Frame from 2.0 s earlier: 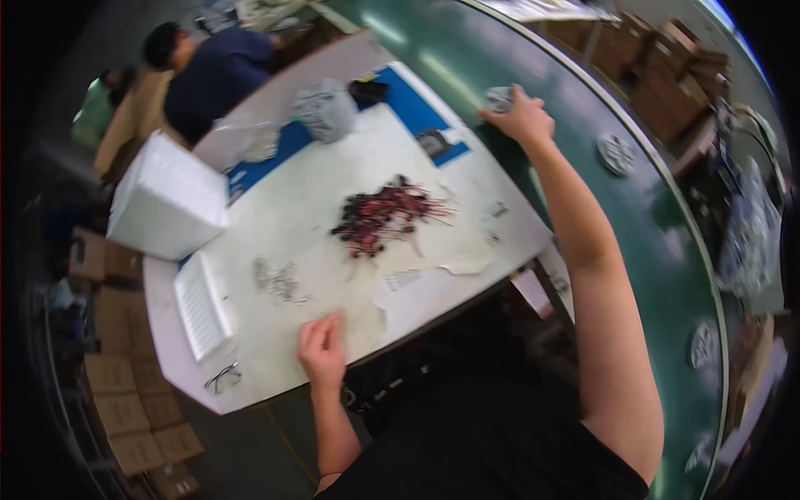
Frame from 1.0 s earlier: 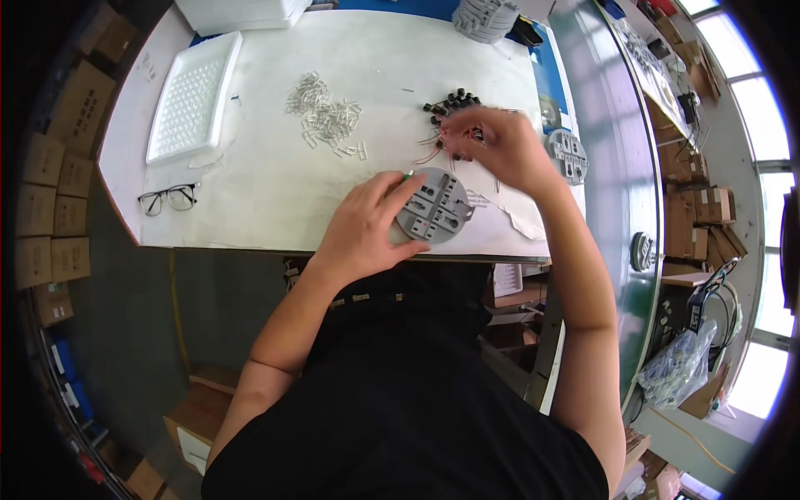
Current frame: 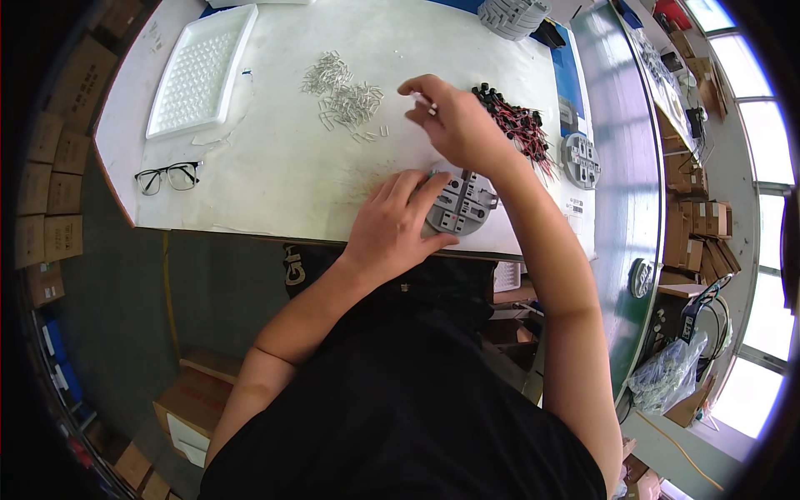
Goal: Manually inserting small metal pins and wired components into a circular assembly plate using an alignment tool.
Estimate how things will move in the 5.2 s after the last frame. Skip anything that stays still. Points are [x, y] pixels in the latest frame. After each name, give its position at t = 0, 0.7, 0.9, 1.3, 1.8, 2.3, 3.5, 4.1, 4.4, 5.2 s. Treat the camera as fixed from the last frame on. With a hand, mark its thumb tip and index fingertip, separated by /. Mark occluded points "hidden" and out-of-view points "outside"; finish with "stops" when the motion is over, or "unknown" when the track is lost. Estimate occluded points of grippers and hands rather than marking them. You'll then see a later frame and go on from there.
round gray assembly plate: [456, 200] [461, 199] [461, 200] [460, 202] [465, 202] [465, 202] [471, 203] [477, 205] [477, 205] [470, 196]
small green alignment tool: hidden hidden hidden hidden [442, 177] [442, 174] [471, 172] stops
metal tweezers: [425, 104] [505, 145] [504, 148] [498, 150] [499, 175] [492, 155] [534, 144] [558, 210] [519, 216] [481, 217]
black component with red wires: hidden hidden hidden hidden hidden hidden [514, 158] [506, 194] [485, 206] [483, 209]
left hand: [449, 240]/[448, 176] [459, 234]/[462, 164] [460, 235]/[462, 166] [459, 237]/[463, 167] [446, 187]/[450, 170] [439, 184]/[447, 165] [461, 186]/[470, 155] [497, 196]/[496, 189] [470, 210]/[466, 202] [462, 215]/[464, 201]
right hand: [410, 117]/[414, 109] [480, 168]/[486, 173] [480, 171]/[483, 176] [469, 171]/[482, 177] [476, 169]/[481, 170] [467, 179]/[469, 176] [519, 160]/[528, 150] [505, 201]/[514, 182] [488, 214]/[488, 199] [491, 216]/[486, 210]

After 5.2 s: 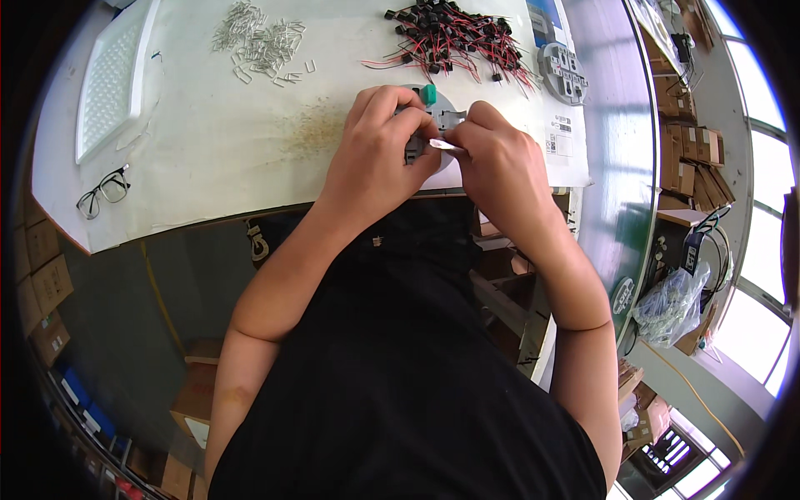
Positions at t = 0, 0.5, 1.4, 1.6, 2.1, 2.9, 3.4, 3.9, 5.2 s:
round gray assembly plate: [425, 125] [423, 132] [384, 117] [380, 125] [394, 125] [395, 123] [393, 126] [390, 132] [640, 208]
round gray assembly plate: [564, 74] [564, 74] [564, 74] [564, 74] [564, 74] [564, 74] [564, 74] [564, 74] [543, 76]
small green alignment tool: [429, 94] [429, 94] hidden hidden hidden hidden hidden hidden [321, 124]
metal tweezers: [450, 147] [549, 142] [441, 119] [404, 124] [397, 139] [392, 139] [391, 138] [383, 131] hidden
left hand: [426, 149]/[426, 131] [432, 145]/[427, 133] [398, 172]/[361, 67] [392, 184]/[362, 78] [418, 189]/[375, 87] [417, 184]/[371, 91] [415, 189]/[373, 89] [419, 190]/[373, 89] [333, 136]/[327, 110]
right hand: [463, 146]/[455, 139] [534, 92]/[490, 133] [448, 115]/[470, 131] [415, 127]/[441, 135] [408, 139]/[439, 152] [408, 145]/[436, 157] [405, 141]/[430, 147] [407, 137]/[426, 142] [577, 98]/[579, 125]

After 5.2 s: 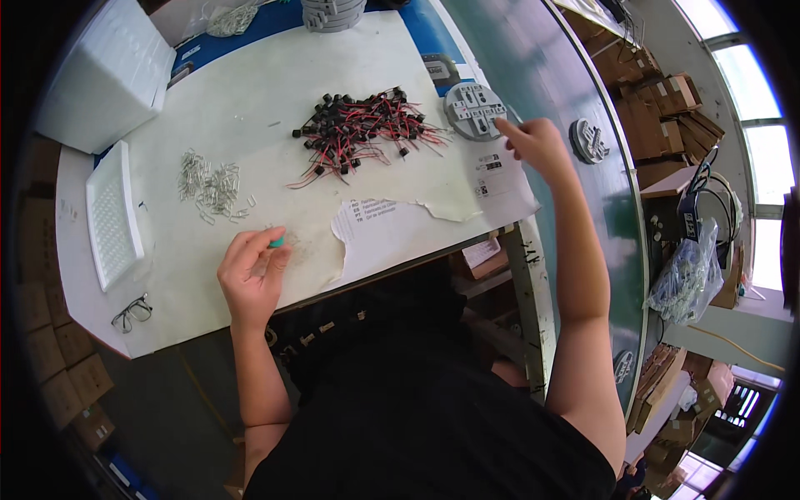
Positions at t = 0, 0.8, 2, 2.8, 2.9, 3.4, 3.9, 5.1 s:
round gray assembly plate: [475, 111] [341, 240] [322, 242] [322, 242] [322, 242] [322, 242] [329, 238] [317, 246]
small green alignment tool: [276, 241] hidden [321, 259] hidden hidden hidden hidden hidden
metal tweezers: hidden [424, 142] [408, 234] [407, 223] [405, 233] [401, 235] [366, 241] [249, 162]
black component with red wires: hidden [411, 150] [358, 252] [364, 242] [363, 248] [363, 238] [362, 234] hidden
left hand: [288, 247]/[277, 228] [360, 274]/[330, 206] [339, 263]/[338, 255] [346, 260]/[337, 252] [345, 262]/[337, 253] [334, 251]/[326, 247] [341, 236]/[325, 224] [328, 240]/[294, 220]
right hand: [508, 122]/[522, 146] [404, 154]/[425, 145] [360, 258]/[352, 243] [371, 253]/[370, 237] [365, 259]/[363, 242] [367, 246]/[365, 227] [381, 241]/[375, 232] [266, 189]/[279, 181]

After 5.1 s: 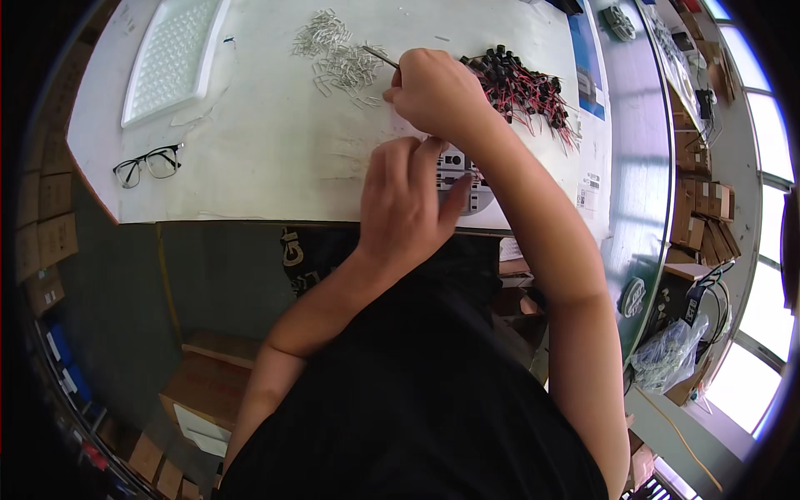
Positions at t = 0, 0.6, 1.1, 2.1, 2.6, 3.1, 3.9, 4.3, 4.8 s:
round gray assembly plate: [458, 176] [470, 171] [473, 170] [482, 174] [486, 173] [481, 139] [484, 169] stops
small green alignment tool: hidden [441, 151] [444, 156] [466, 138] [470, 143] hidden hidden hidden hidden
metal tweezers: [385, 59] [494, 104] [495, 105] [507, 138] [531, 158] [517, 150] [463, 175] [459, 172] [456, 167]
left hand: [451, 176]/[437, 139] [435, 163]/[445, 136] [439, 162]/[450, 139] [463, 148]/[472, 128] [477, 165]/[481, 122] [451, 204]/[460, 174] [448, 213]/[463, 129] stops
right hand: [390, 95]/[405, 94] [474, 133]/[484, 121] [472, 138]/[486, 116] [485, 138]/[479, 150] [541, 121]/[502, 142] [540, 151]/[521, 166] [476, 179]/[499, 192] [472, 179]/[494, 189] [477, 175]/[490, 182]

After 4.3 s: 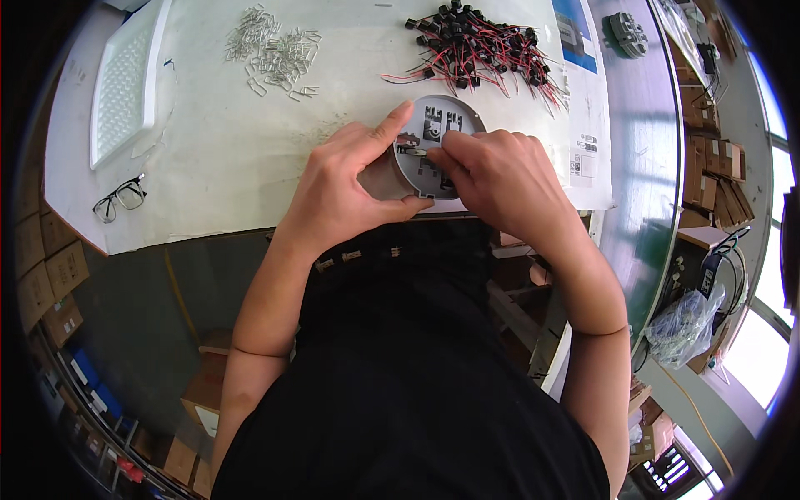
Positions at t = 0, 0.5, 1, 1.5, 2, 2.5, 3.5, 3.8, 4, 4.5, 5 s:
round gray assembly plate: [438, 146] [440, 141] [434, 133] [691, 194] [636, 315] stops
round gray assembly plate: [628, 34] [628, 34] [628, 34] [628, 34] [681, 80] [653, 69] [425, 154] [426, 155] [426, 154] [426, 154] [433, 149]
round gray assembly plate: hidden hidden hidden [623, 70] [599, 68] [555, 66] [570, 75] stops
small green alignment tool: hidden hidden hidden hidden hidden hidden [389, 143] [357, 119] [328, 98] hidden hidden
metal tweezers: [421, 151] [416, 146] hidden hidden hidden hidden [445, 65] [452, 58] [485, 80] [532, 162] [470, 181]
black component with red wires: hidden hidden hidden hidden hidden hidden [434, 75] [439, 67] [442, 81] [462, 152] [452, 164]
left hand: [412, 196]/[416, 103] [417, 196]/[416, 101] [409, 174]/[412, 97] [342, 137]/[363, 116] [326, 134]/[336, 115] [327, 137]/[343, 118] [436, 195]/[419, 133] [430, 178]/[406, 123] [374, 114]/[349, 78] [442, 164]/[438, 148] [432, 175]/[432, 168]
right hand: [436, 156]/[464, 165] [440, 152]/[458, 158] [439, 176]/[460, 155] [675, 182]/[664, 191] [616, 59]/[652, 75] [568, 117]/[585, 31] [439, 88]/[442, 65] [436, 77]/[441, 54] [442, 97]/[444, 72] [455, 161]/[454, 139] [467, 177]/[466, 160]

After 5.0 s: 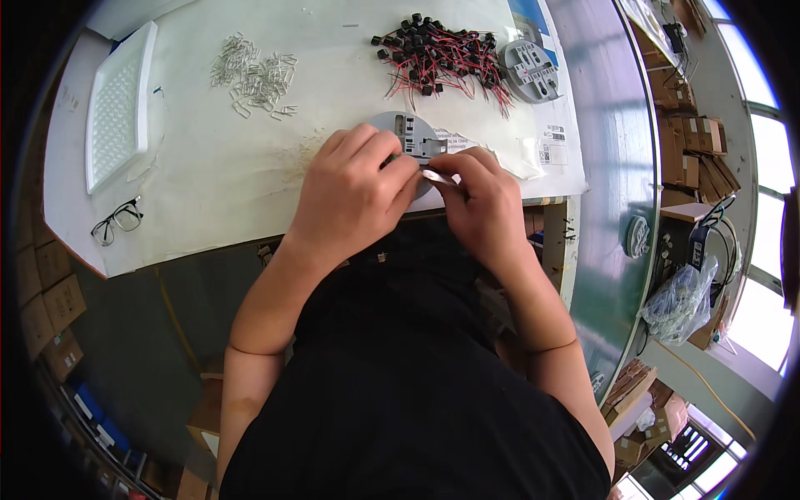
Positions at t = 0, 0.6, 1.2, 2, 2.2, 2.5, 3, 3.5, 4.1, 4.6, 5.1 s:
round gray assembly plate: [405, 154] [403, 154] [398, 156] [389, 163] [389, 163] [398, 161] [397, 162] [398, 166] [399, 164] [397, 164] [377, 152]
small green alignment tool: hidden hidden hidden [335, 180] [345, 166] [381, 146] [381, 145] [379, 130] [390, 131] [365, 131] [336, 131]
metal tweezers: [442, 180] [516, 162] [487, 150] [318, 61] [430, 46] [453, 77] [428, 94] [420, 93] [413, 92] [444, 80] [454, 102]
left hand: [407, 178]/[405, 170] [403, 167]/[399, 159] [406, 169]/[401, 160] [349, 183]/[342, 159] [352, 174]/[347, 145] [385, 159]/[385, 126] [383, 156]/[386, 123] [379, 146]/[380, 114] [387, 139]/[391, 112] [400, 145]/[388, 118] [397, 188]/[386, 127]
right hand: [439, 176]/[436, 160] [471, 129]/[450, 150] [488, 112]/[452, 162] [318, 97]/[321, 86] [393, 81]/[400, 75] [415, 112]/[425, 114] [396, 128]/[417, 128] [398, 125]/[413, 132] [407, 112]/[409, 125] [443, 88]/[425, 110] [465, 104]/[442, 128]

